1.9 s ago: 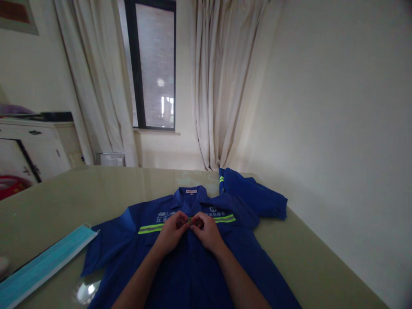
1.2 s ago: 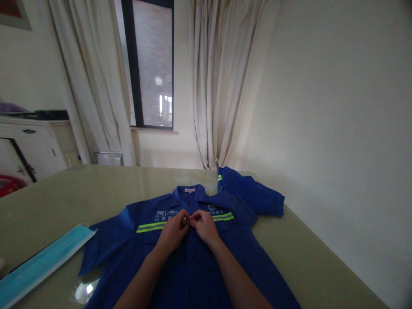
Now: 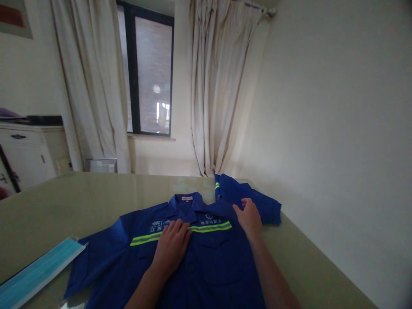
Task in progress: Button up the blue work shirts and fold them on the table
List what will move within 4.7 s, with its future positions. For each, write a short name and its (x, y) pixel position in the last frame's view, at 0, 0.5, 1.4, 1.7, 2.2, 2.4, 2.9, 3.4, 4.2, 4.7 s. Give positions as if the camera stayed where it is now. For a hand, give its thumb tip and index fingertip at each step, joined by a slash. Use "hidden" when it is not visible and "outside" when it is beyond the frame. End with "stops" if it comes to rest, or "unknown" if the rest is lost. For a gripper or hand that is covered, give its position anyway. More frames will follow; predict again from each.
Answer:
blue work shirt with reflective stripe: (188, 259) (190, 259) (192, 260) (191, 259) (190, 254) (188, 254) (187, 261) (185, 275) (185, 288) (186, 298)
left hand: (189, 231)/(190, 231) (189, 232)/(194, 224) (191, 234)/(192, 221) (190, 233)/(186, 220) (187, 219)/(185, 210) (182, 221)/(177, 209) (187, 227)/(189, 215) (184, 243)/(190, 229) unknown
right hand: (234, 205)/(240, 201) (241, 215)/(242, 213) unknown

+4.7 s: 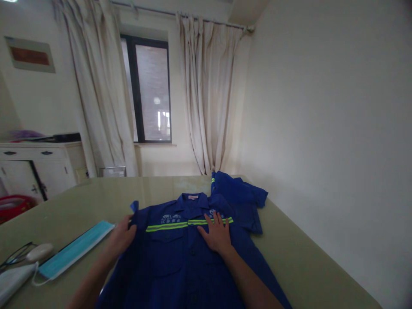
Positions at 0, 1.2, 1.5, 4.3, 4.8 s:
blue work shirt with reflective stripe: (188, 257) (186, 258) (185, 263) (175, 261) (177, 261)
left hand: (143, 222)/(145, 214) (209, 240)/(205, 224) (208, 238)/(203, 221) unknown
right hand: (199, 225)/(206, 214) (243, 208)/(244, 211) (234, 203)/(235, 202) (243, 252)/(241, 249) unknown

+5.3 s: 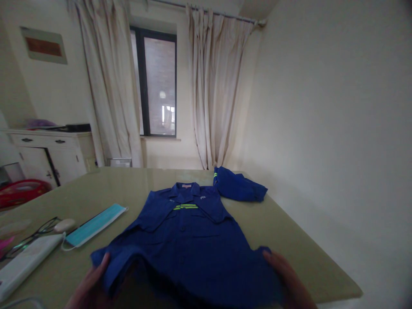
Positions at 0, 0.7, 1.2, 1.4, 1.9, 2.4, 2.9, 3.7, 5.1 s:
blue work shirt with reflective stripe: (184, 242) (183, 212) (185, 227) (186, 227) (191, 222) (193, 226) (205, 213) (235, 189) (234, 189)
right hand: (262, 253)/(256, 255) (225, 216)/(225, 207) (224, 207)/(228, 206) (221, 203)/(223, 201) (235, 196)/(236, 199) (227, 205)/(228, 202) (246, 201)/(244, 193) (230, 205)/(226, 200) (211, 184)/(211, 177)

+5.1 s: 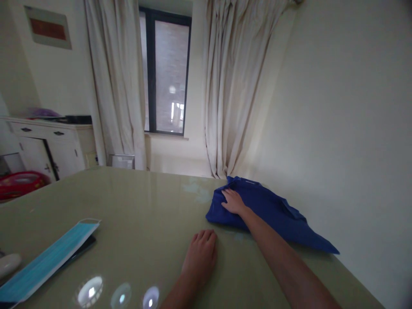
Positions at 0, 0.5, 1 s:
right hand: (225, 200)/(224, 190) (282, 205)/(289, 195) (216, 238)/(210, 228)

